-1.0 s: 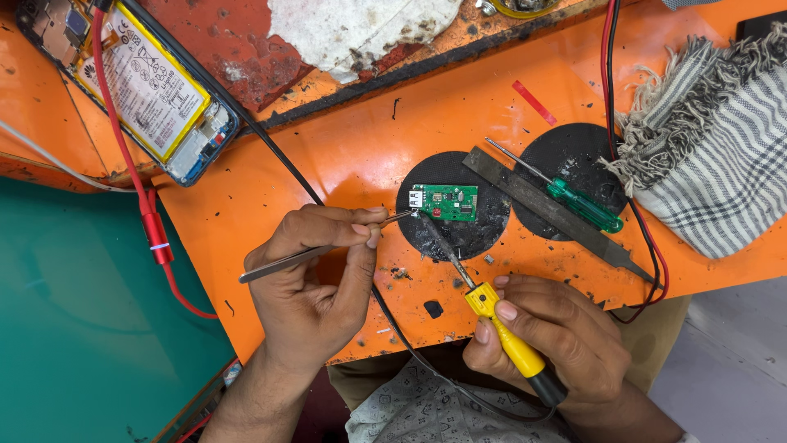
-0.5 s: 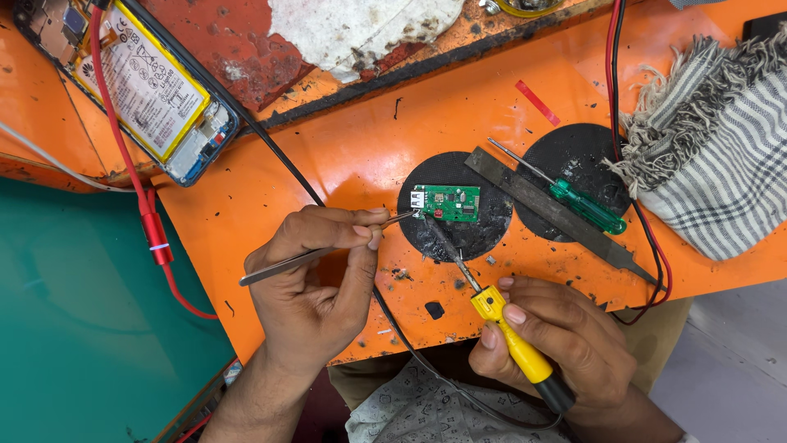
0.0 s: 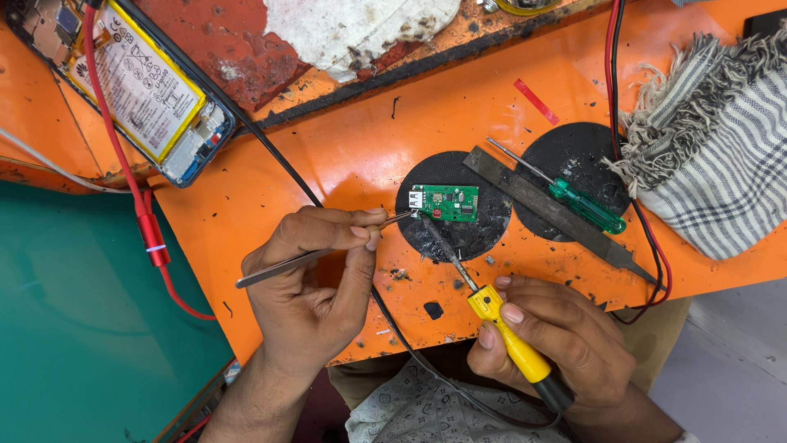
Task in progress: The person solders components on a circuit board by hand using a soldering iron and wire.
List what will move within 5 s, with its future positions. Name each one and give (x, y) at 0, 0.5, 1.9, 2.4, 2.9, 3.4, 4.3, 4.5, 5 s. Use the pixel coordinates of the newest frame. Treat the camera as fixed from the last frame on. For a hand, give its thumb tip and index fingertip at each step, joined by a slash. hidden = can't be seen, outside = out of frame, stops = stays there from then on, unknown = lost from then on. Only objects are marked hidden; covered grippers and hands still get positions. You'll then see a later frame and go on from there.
yellow-handled soldering iron: (488, 305) (492, 307) (488, 306) (488, 306) (490, 310) (497, 313) (514, 317) (514, 316) (502, 324)
metal tweezers: (325, 250) (324, 251) (325, 253) (324, 255) (326, 256) (326, 256) (316, 262) (315, 263) (322, 266)
left hand: (368, 237)/(361, 238) (368, 237)/(361, 241) (370, 238)/(360, 242) (367, 239)/(361, 243) (370, 242)/(361, 246) (369, 245)/(360, 247) (362, 243)/(346, 248) (363, 245)/(346, 248) (369, 245)/(353, 247)
right hand: (479, 322)/(510, 307) (482, 323)/(517, 307) (482, 318)/(509, 307) (479, 321)/(511, 309) (486, 320)/(514, 308) (495, 324)/(525, 312) (513, 336)/(544, 321) (510, 336)/(547, 319) (504, 341)/(532, 330)

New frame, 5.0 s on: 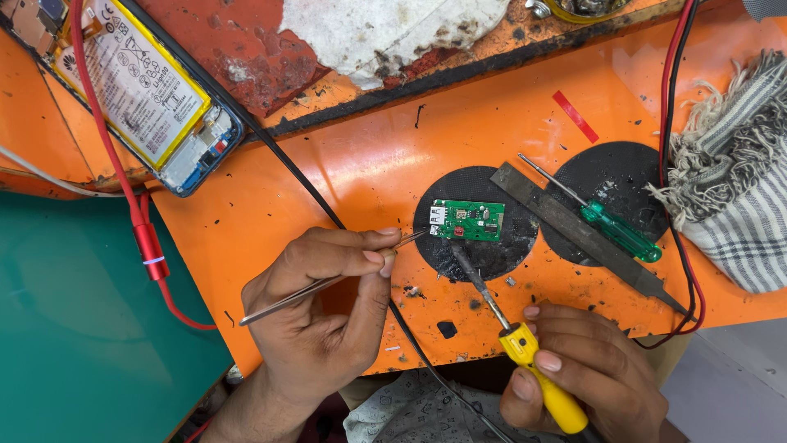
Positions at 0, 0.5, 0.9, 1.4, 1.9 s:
left hand: (385, 258)/(369, 260) (391, 261)/(379, 264) (393, 264)/(378, 267) (394, 266)/(383, 270) (396, 269)/(385, 270)

